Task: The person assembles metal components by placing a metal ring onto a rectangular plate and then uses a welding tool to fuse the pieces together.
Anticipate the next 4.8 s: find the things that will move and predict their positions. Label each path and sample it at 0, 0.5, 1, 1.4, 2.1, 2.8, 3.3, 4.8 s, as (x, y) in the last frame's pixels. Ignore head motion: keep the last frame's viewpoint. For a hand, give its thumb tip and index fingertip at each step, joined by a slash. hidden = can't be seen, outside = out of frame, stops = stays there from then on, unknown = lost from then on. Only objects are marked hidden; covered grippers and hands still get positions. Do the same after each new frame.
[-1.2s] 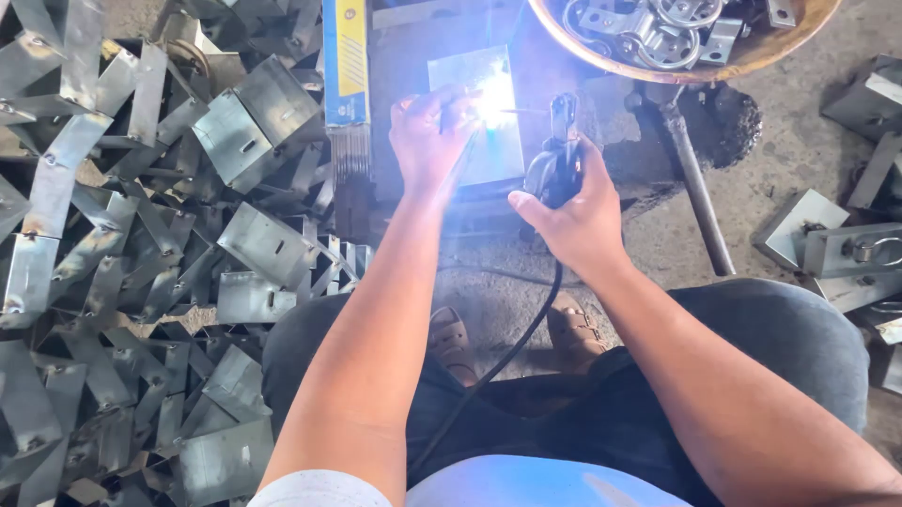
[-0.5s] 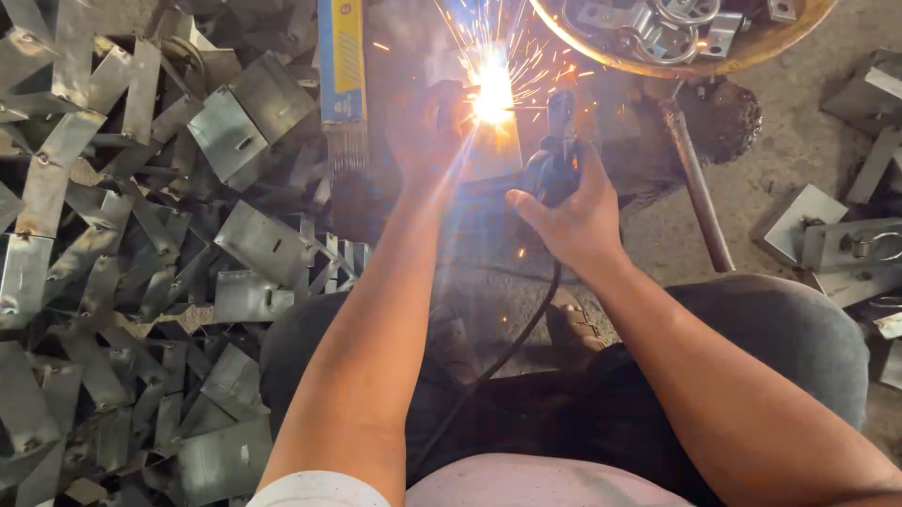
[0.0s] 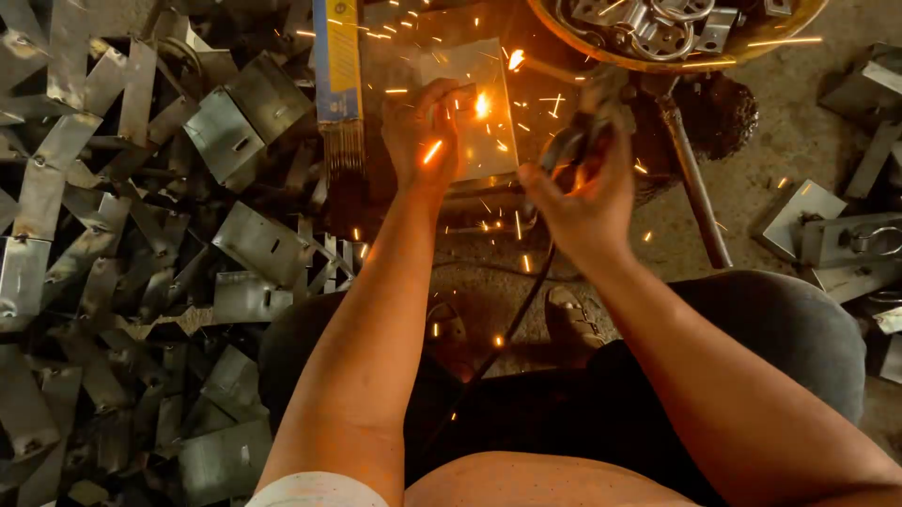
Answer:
black welding electrode holder with cable: (581, 141) (637, 121) (683, 126) (664, 133) (569, 171) (551, 179) (550, 179) (451, 214)
rectangular metal plate with ring: (469, 113) (468, 114) (462, 104) (442, 113) (467, 142) stops
left hand: (456, 98)/(455, 87) (433, 125)/(390, 111) (483, 158)/(414, 138) (388, 198)/(477, 174) (420, 211)/(383, 100) (511, 318)/(506, 295) (502, 313)/(490, 292) (503, 347)/(500, 311)
right hand: (525, 168)/(580, 104) (586, 134)/(646, 76) (642, 129)/(689, 85) (637, 127)/(673, 90) (537, 198)/(590, 156) (520, 207)/(566, 158) (518, 208)/(563, 157) (451, 237)/(460, 200)

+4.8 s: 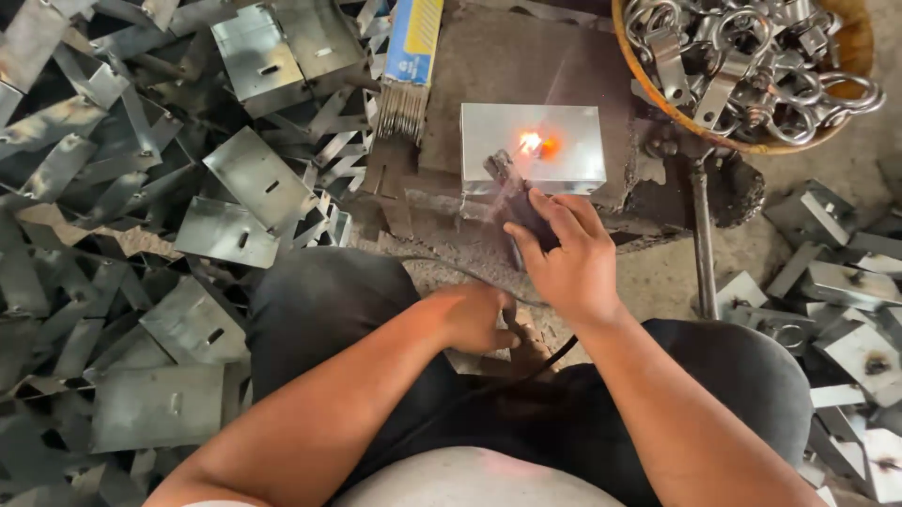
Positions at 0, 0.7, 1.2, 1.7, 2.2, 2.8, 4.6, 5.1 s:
black welding electrode holder with cable: (521, 204) (502, 196) (500, 198) (500, 195) (864, 261) (839, 491) hidden hidden
rectangular metal plate with ring: (531, 146) (531, 146) (531, 146) (531, 146) (531, 146) (519, 132) hidden hidden
slotted rectangular metal plate: (258, 176) (258, 176) (258, 176) (258, 176) (258, 176) (258, 176) (258, 176) (384, 165)
left hand: (511, 346)/(508, 313) (512, 353)/(512, 322) (509, 353)/(509, 326) (507, 352)/(508, 326) (515, 258)/(506, 234) (486, 186)/(499, 134) (281, 248)/(268, 228) (315, 174)/(321, 172)
right hand: (512, 226)/(536, 193) (510, 224)/(529, 189) (510, 221)/(521, 190) (510, 221)/(530, 187) outside/(872, 237) (776, 480)/(747, 467) unknown

